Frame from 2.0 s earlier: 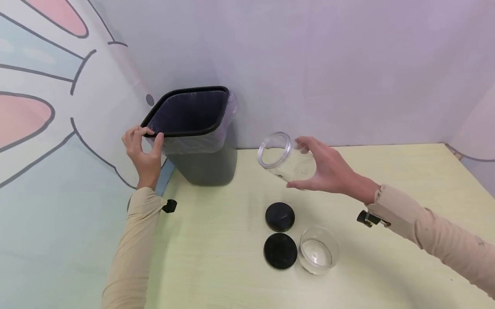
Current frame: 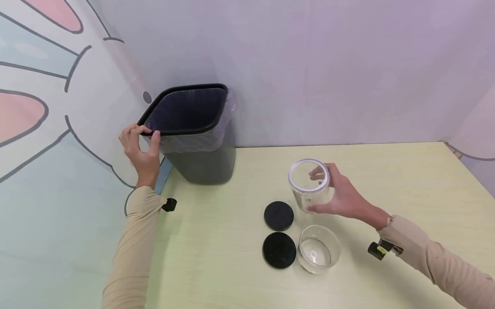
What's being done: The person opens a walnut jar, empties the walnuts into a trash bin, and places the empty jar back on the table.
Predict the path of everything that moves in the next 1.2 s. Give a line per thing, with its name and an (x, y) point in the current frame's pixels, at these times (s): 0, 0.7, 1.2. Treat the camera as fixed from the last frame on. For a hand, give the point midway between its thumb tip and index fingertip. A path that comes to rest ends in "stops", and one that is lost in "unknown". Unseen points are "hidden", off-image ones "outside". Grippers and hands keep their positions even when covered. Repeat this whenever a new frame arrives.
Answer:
tall clear plastic jar: (309, 185) (317, 198) (317, 201)
right hand: (314, 192) (320, 202) (320, 207)

